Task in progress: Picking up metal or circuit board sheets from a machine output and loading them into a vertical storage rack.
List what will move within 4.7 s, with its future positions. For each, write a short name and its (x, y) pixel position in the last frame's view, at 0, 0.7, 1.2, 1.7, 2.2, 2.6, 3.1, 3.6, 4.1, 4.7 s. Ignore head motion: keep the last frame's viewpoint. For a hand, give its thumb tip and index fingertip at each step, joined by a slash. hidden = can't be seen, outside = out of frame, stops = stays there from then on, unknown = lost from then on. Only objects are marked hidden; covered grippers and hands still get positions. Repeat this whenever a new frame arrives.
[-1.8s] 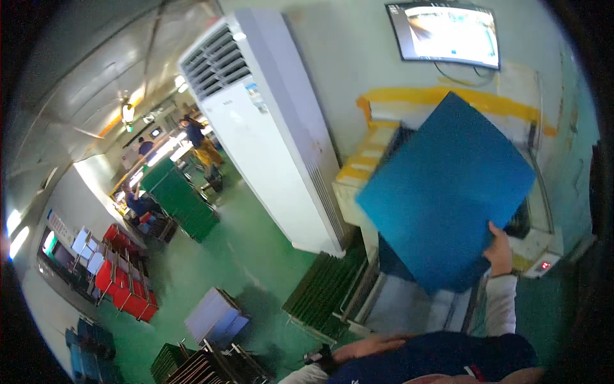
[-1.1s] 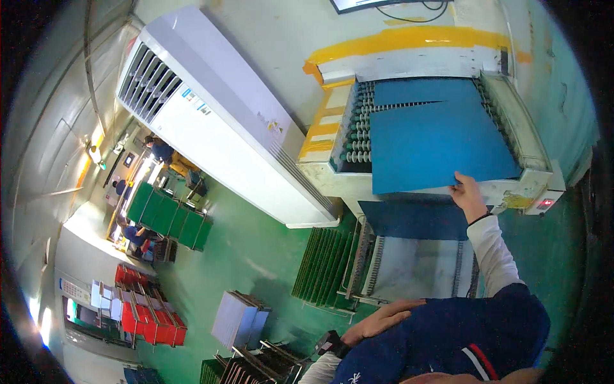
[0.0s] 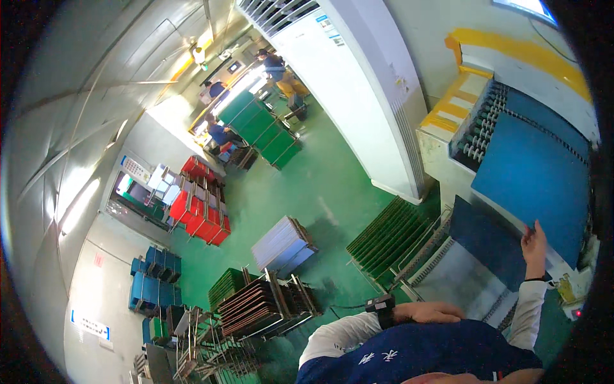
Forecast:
blue circuit board sheet: (532, 182) (514, 184) stops
left hand: (456, 321)/(462, 322) (458, 322)/(463, 322) (457, 324)/(462, 325) (449, 327)/(454, 329) (435, 327)/(439, 330) (430, 329)/(435, 332) stops
right hand: (538, 221)/(534, 225) (513, 237)/(518, 233) (511, 248)/(515, 240) (515, 243)/(521, 230) (515, 242)/(521, 231) (515, 245)/(521, 231) (515, 244)/(520, 237) stops

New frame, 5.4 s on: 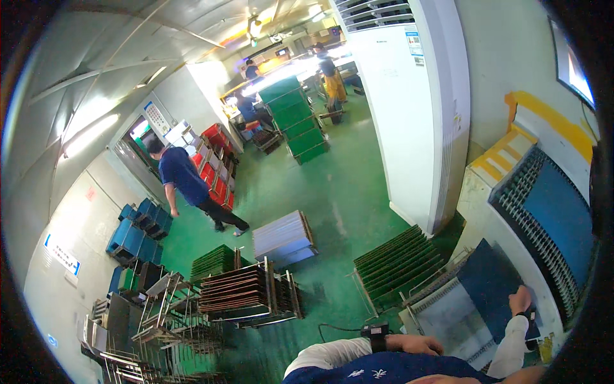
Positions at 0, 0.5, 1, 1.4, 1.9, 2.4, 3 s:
left hand: (439, 358)/(437, 361) (442, 359)/(441, 362) (450, 351)/(455, 352) (457, 347)/(459, 345) (465, 343)/(467, 344) (460, 348)/(459, 352) (444, 352)/(446, 353)

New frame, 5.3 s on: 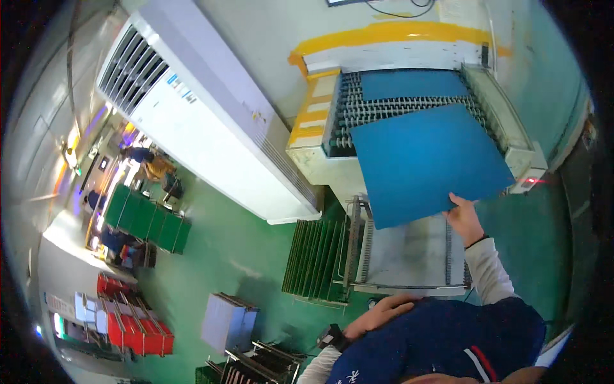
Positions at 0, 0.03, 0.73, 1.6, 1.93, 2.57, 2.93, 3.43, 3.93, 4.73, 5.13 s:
blue circuit board sheet: (427, 161) (426, 161) (421, 144) (422, 141) (425, 136) (421, 133) (422, 134) (404, 135) stops
left hand: (410, 306)/(417, 300) (409, 307)/(416, 300) (406, 299)/(413, 293) (411, 293)/(416, 288) (411, 294)/(417, 287) (411, 293)/(418, 286) (396, 288)/(399, 284) (378, 295)/(371, 299) (383, 292)/(380, 298) (395, 293)/(394, 291) (387, 295)/(384, 299)
right hand: (454, 194)/(451, 189) (453, 193)/(450, 190) (429, 174)/(426, 179) (425, 168)/(419, 174) (425, 165)/(420, 171) (420, 162)/(416, 167) (422, 161)/(418, 166) (404, 194)/(403, 200) (383, 201)/(387, 199) (387, 196)/(391, 195) (388, 197)/(392, 194)

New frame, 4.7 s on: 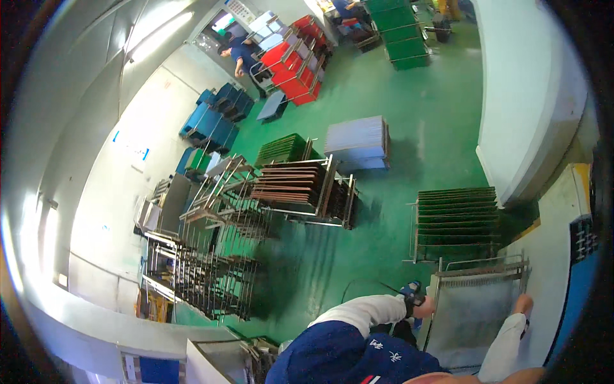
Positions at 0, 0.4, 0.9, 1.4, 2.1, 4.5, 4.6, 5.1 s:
slotted metal rack: (470, 322) (474, 320) (470, 319) (468, 319) (468, 326) (263, 274) (261, 274) (252, 286)
left hand: (430, 324)/(431, 321) (428, 314)/(425, 310) (420, 319)/(417, 316) (456, 286)/(459, 271) (460, 281)/(465, 261) (248, 311)/(252, 313) (248, 312)/(252, 314) (246, 327)/(249, 328)
right hand: (524, 294)/(525, 297) (524, 296)/(525, 299) (523, 301)/(523, 294) (524, 297)/(523, 295) (513, 334)/(513, 333) (284, 227)/(290, 225) (281, 227)/(287, 225) (261, 239)/(265, 234)

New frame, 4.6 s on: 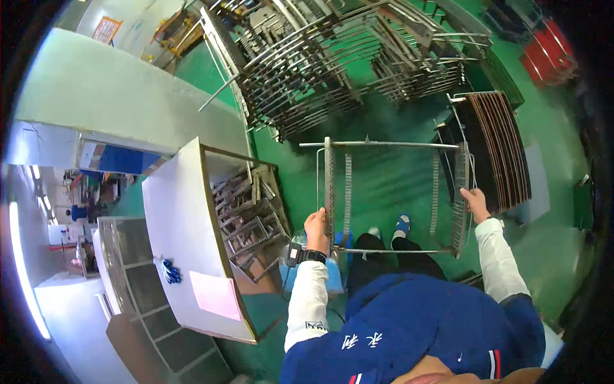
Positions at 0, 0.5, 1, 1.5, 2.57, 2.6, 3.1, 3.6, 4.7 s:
slotted metal rack: (393, 199) (350, 170) (335, 164) (336, 165) (348, 153) stops
left hand: (323, 209)/(324, 212) (289, 194)/(291, 199) (285, 189)/(287, 195) (296, 195)/(293, 199) (325, 208)/(324, 209) (324, 210)/(323, 210) (321, 193)/(321, 195) (349, 207)/(347, 209) (472, 222)/(468, 222)
right hand: (463, 192)/(468, 197) (425, 146)/(434, 150) (399, 142)/(409, 143) (385, 143)/(388, 146) (392, 196)/(394, 198) (394, 202)/(395, 203) (398, 249)/(397, 250) (415, 262)/(414, 262) (450, 306)/(448, 306)

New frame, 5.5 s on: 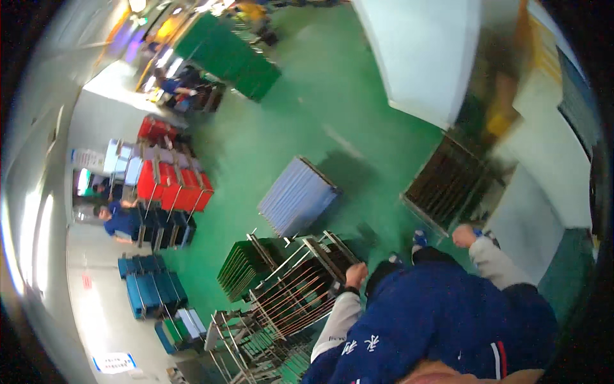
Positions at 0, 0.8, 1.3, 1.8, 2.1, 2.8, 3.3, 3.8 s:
rack of green circuit boards: (448, 184) (448, 184) (448, 184) (448, 184) (448, 184) (448, 184) (417, 179) (417, 181)
left hand: (363, 265)/(364, 270) (342, 163)/(342, 166) (370, 119)/(369, 121) (433, 126)/(430, 127) (446, 130)/(440, 130) (457, 139)/(449, 140) (441, 126)/(443, 127) (444, 129)/(444, 130)
right hand: (451, 237)/(457, 239) (415, 251)/(414, 253) (380, 227)/(379, 232) (372, 225)/(368, 227) (368, 218)/(362, 217) (378, 227)/(371, 223) (372, 222)/(371, 220) (367, 222)/(366, 221)

